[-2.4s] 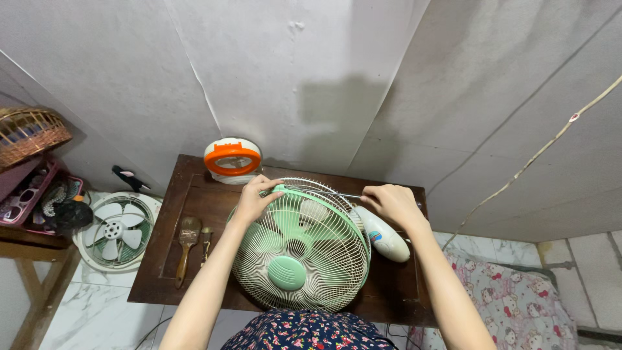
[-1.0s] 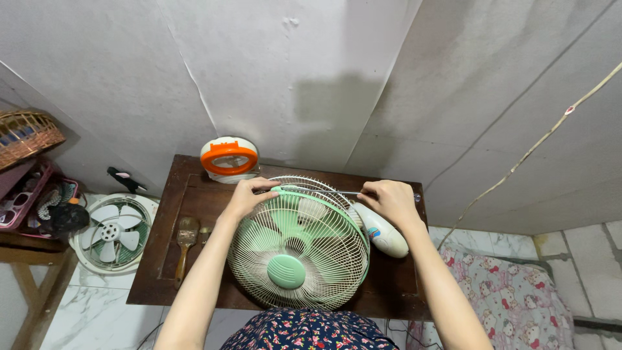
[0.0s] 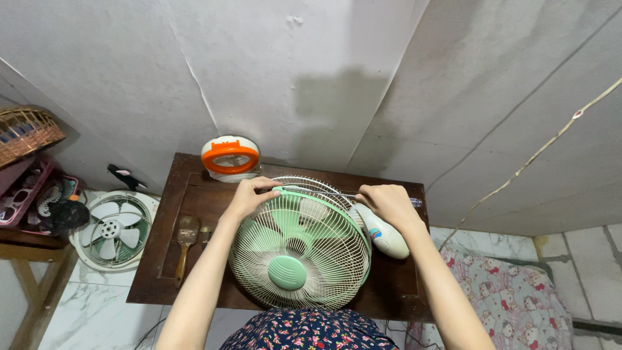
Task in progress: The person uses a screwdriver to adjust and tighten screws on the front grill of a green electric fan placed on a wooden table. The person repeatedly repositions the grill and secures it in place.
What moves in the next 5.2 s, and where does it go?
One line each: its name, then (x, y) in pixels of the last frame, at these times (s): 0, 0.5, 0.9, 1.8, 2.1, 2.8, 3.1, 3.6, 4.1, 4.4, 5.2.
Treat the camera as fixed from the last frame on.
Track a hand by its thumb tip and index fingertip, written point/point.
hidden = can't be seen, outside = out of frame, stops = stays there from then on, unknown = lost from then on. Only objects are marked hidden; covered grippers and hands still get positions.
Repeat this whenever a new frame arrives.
long screwdriver with dark red handle: (350, 195) (344, 198) (344, 199) (342, 194) (343, 196) (341, 194) (342, 198) (340, 193) (340, 196) (340, 196) (338, 189)
left hand: (279, 194)/(281, 183) (269, 195)/(271, 184) (270, 197)/(272, 185) (266, 196)/(268, 186) (265, 196)/(266, 186) (265, 196)/(267, 186) (266, 196)/(268, 185) (266, 195)/(267, 184) (267, 195)/(266, 182) (266, 198)/(262, 180) (262, 197)/(263, 187)
right hand: (355, 198)/(365, 199) (359, 207)/(359, 200) (351, 200)/(357, 200) (351, 196)/(359, 196) (360, 206)/(362, 195) (355, 196)/(361, 195) (356, 210)/(362, 199) (356, 197)/(363, 191) (353, 199)/(360, 199) (356, 202)/(361, 194) (357, 190)/(359, 187)

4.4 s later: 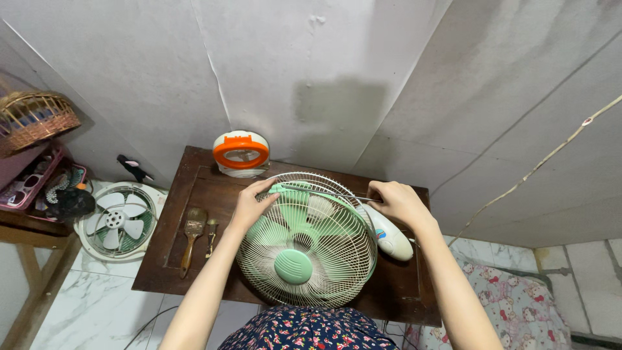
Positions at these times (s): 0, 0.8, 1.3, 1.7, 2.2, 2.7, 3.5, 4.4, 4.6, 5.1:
long screwdriver with dark red handle: (352, 196) (351, 189) (352, 184) (353, 184) (356, 184) (359, 184) (357, 192) stops
wire fan grill with green center cap: (303, 247) (303, 247) (302, 247) (303, 247) (305, 246) (309, 246) (313, 251) stops
right hand: (368, 204)/(373, 196) (370, 192)/(372, 188) (372, 186)/(375, 183) (372, 187)/(375, 185) (373, 188)/(374, 184) (374, 186)/(379, 185) (378, 200)/(385, 189) (376, 202)/(385, 195) (376, 196)/(385, 194) (371, 201)/(381, 193)

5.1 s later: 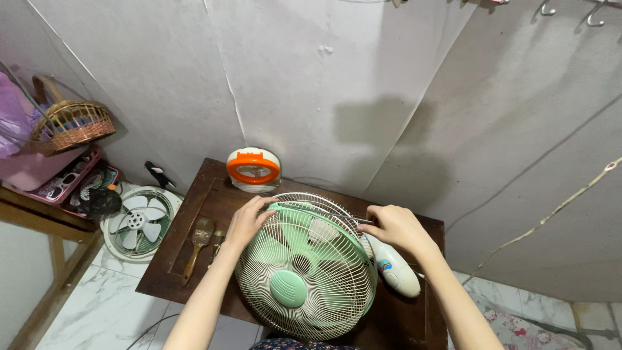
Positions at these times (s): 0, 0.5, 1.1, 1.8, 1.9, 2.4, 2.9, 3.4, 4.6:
right hand: (359, 227)/(372, 220) (371, 217)/(376, 213) (366, 215)/(375, 215) (366, 220)/(373, 214) (365, 217)/(372, 217) (373, 225)/(379, 216) (365, 228)/(377, 214) (364, 217)/(378, 220) (370, 220)/(384, 214)

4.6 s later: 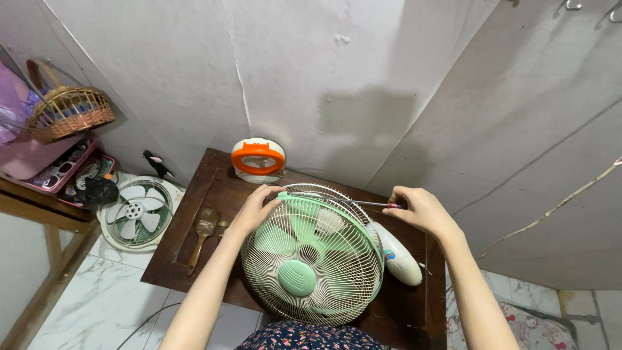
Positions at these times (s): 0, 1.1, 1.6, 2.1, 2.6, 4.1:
right hand: (384, 211)/(397, 205) (370, 208)/(377, 208) (369, 208)/(382, 204) (368, 221)/(379, 206) (373, 201)/(381, 204) (373, 212)/(377, 223)

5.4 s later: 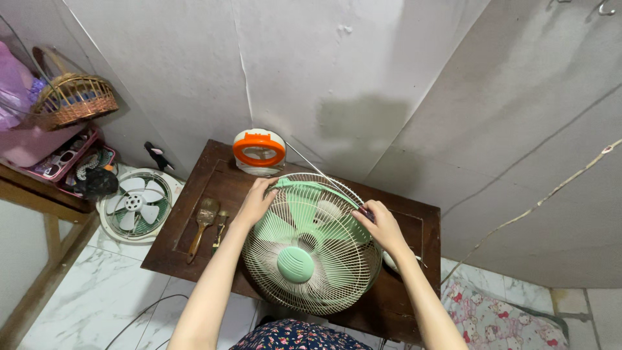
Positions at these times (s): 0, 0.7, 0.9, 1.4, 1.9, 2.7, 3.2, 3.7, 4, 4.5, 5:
long screwdriver with dark red handle: (335, 184) (304, 182) (306, 181) (295, 181) (282, 185) (318, 184) (343, 191) (352, 190) (357, 191) (347, 192) (344, 196)
wire fan grill with green center cap: (306, 248) (309, 254) (309, 254) (302, 253) (297, 253) (312, 253) (313, 249) (321, 248) (322, 249) (320, 250) (318, 253)
green plastic fan rim ring: (342, 196) (328, 201) (326, 202) (317, 202) (304, 205) (332, 211) (338, 214) (350, 202) (354, 203) (343, 214) (340, 219)
left hand: (276, 192)/(276, 178) (275, 201)/(275, 190) (272, 201)/(274, 191) (271, 200)/(271, 190) (270, 198)/(265, 181) (277, 196)/(269, 185) (275, 192)/(267, 182) (291, 192)/(281, 184) (293, 192)/(286, 184) (278, 197)/(272, 188) (277, 205)/(271, 194)
right hand: (355, 214)/(364, 214) (334, 208)/(343, 202) (333, 208)/(343, 202) (324, 212)/(334, 207) (309, 216)/(319, 214) (349, 199)/(353, 199) (364, 200)/(370, 198) (375, 195)/(381, 194) (383, 195)/(388, 194) (372, 195)/(377, 193) (366, 197)/(374, 195)

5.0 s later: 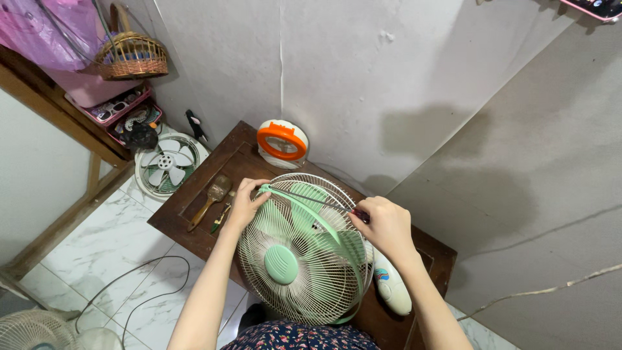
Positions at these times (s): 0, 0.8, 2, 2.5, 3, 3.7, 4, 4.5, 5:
long screwdriver with dark red handle: (329, 206) (320, 208) (314, 205) (317, 200) (315, 192) (315, 188) stops
green plastic fan rim ring: (328, 227) (330, 218) (324, 227) (326, 225) (322, 231) (318, 232) (316, 234) (315, 234) (311, 237)
right hand: (351, 214)/(360, 214) (341, 222)/(349, 216) (335, 219)/(340, 215) (332, 212)/(347, 214) (339, 205)/(343, 196) (338, 204)/(339, 194) stops

